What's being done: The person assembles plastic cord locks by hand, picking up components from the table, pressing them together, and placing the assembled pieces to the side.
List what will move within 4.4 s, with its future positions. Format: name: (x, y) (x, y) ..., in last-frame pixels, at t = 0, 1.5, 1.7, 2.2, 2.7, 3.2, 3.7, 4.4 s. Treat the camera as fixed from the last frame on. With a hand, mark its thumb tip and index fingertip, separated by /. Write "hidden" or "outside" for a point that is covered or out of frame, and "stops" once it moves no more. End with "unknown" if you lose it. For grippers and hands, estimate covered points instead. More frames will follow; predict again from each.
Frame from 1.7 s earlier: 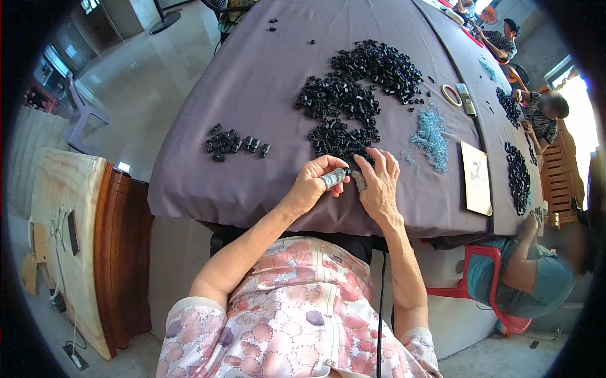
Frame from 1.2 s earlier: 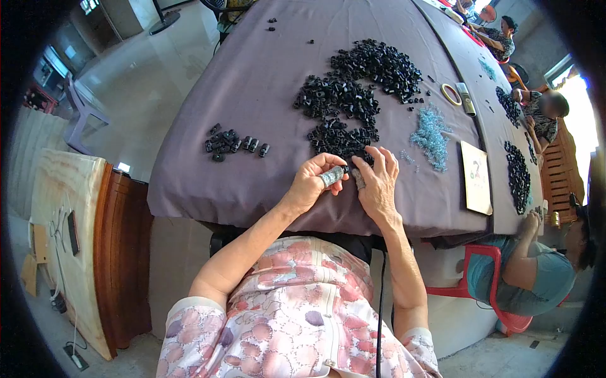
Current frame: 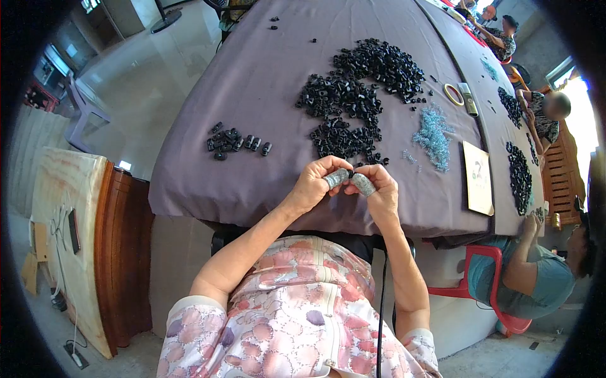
black plastic cord lock body: (348, 174) hidden hidden hidden (352, 185) (354, 187) (353, 185) hidden
black plastic cord lock insert: (352, 175) hidden hidden hidden (355, 186) (357, 188) (355, 186) hidden
left hand: (342, 175)/(351, 170) (346, 186)/(351, 186) (345, 186)/(350, 185) (345, 184)/(352, 183) (349, 185)/(354, 181) (347, 186)/(352, 183) stops
right hand: (356, 177)/(357, 172) (355, 189)/(361, 189) (354, 189)/(360, 190) (356, 187)/(362, 187) (358, 184)/(362, 184) (363, 186)/(366, 188) (359, 185)/(365, 184) (353, 191)/(361, 190)

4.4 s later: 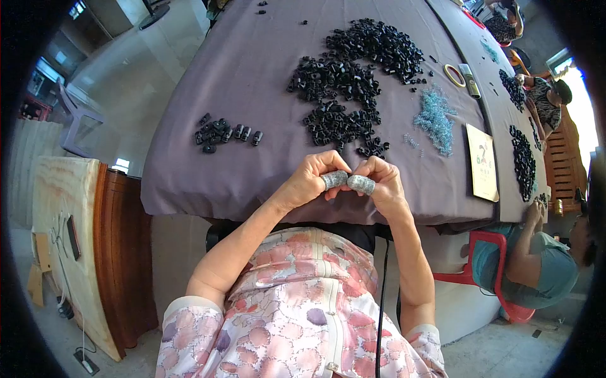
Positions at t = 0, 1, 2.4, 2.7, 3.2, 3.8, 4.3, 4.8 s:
left hand: (343, 176)/(348, 175) (342, 177)/(346, 177) (339, 175)/(345, 173) (342, 172)/(348, 170) (341, 177)/(348, 177) (343, 172)/(349, 167) stops
right hand: (351, 180)/(360, 179) (350, 180)/(358, 181) (349, 176)/(356, 177) (354, 170)/(363, 173) (350, 179)/(357, 180) (350, 175)/(356, 174) (356, 173)/(353, 165) (357, 167)/(355, 166)

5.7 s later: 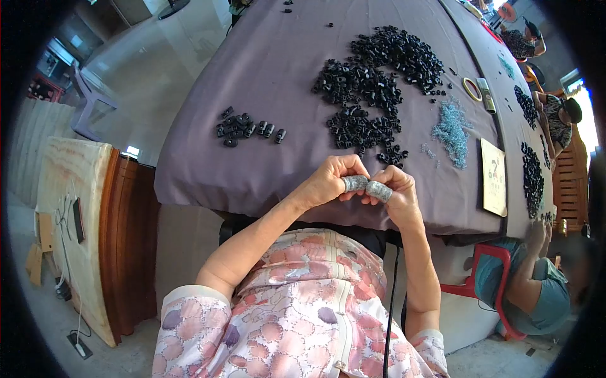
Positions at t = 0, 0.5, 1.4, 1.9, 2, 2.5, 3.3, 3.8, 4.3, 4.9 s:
black plastic cord lock body: hidden hidden hidden hidden hidden (369, 175) (367, 170) (369, 172) (365, 163) (361, 155)
left hand: (360, 181)/(366, 181) (361, 186)/(365, 185) (359, 182)/(365, 181) (358, 180)/(363, 180) (359, 177)/(366, 177) (364, 174)/(369, 171) (361, 171)/(367, 166) (362, 173)/(368, 167) (357, 163)/(361, 157) (352, 160)/(355, 151)
right hand: (371, 185)/(377, 186) (371, 188)/(378, 188) (367, 186)/(373, 186) (365, 185)/(372, 186) (367, 183)/(373, 183) (378, 174)/(379, 177) (378, 173)/(377, 175) (378, 173)/(376, 173) (386, 175)/(385, 165) (386, 173)/(382, 157)

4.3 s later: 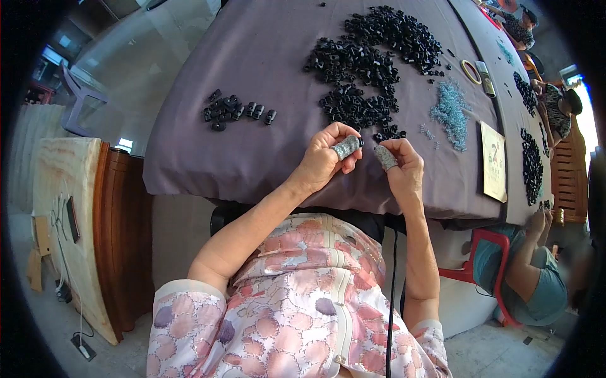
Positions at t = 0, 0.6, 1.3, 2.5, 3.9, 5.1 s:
left hand: (352, 143)/(357, 137) (347, 141)/(351, 131) (349, 137)/(354, 131) (361, 152)/(367, 148) (356, 164)/(362, 161) (360, 163)/(365, 164)
right hand: (384, 156)/(382, 145) (384, 154)/(379, 137) (380, 134)/(376, 120) (374, 157)/(373, 150) (366, 169)/(372, 167) (369, 168)/(375, 168)

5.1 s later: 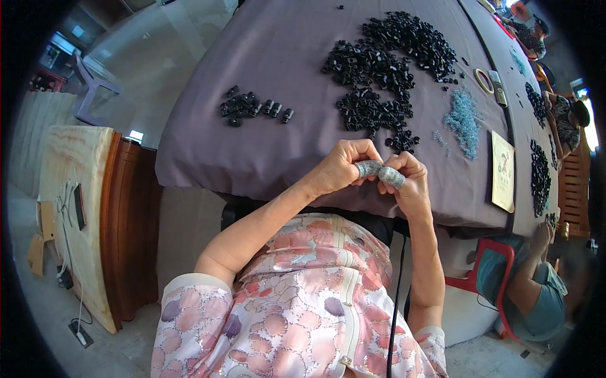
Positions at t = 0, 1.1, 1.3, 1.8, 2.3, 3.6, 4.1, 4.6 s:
black plastic cord lock body: hidden (379, 154) (379, 152) (380, 155) (374, 142) stops
black plastic cord lock insert: hidden (383, 159) (383, 156) (383, 156) (389, 143) hidden hidden hidden
left hand: (375, 166)/(380, 167) (372, 152)/(379, 151) (371, 153)/(378, 149) (375, 155)/(380, 150) (366, 143)/(371, 137) stops
right hand: (383, 171)/(389, 172) (382, 169)/(385, 156) (385, 163)/(386, 154) (390, 159)/(388, 156) (399, 163)/(395, 143) (395, 133)/(387, 119) (392, 135)/(388, 127) (401, 130)/(391, 116)

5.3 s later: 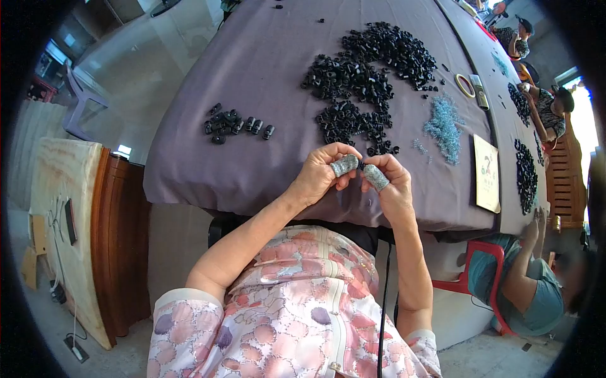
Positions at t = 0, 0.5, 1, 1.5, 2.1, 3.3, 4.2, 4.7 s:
left hand: (351, 162)/(358, 156) (354, 167)/(359, 162) (354, 171)/(360, 167) (353, 173)/(361, 172) (351, 180)/(359, 180) (348, 160)/(351, 154) stops
right hand: (367, 169)/(366, 165) (368, 171)/(368, 168) (366, 174)/(370, 173) (364, 179)/(369, 179) (360, 185)/(368, 185) (382, 142)/(370, 125) (367, 139)/(363, 131) (372, 142)/(359, 127)

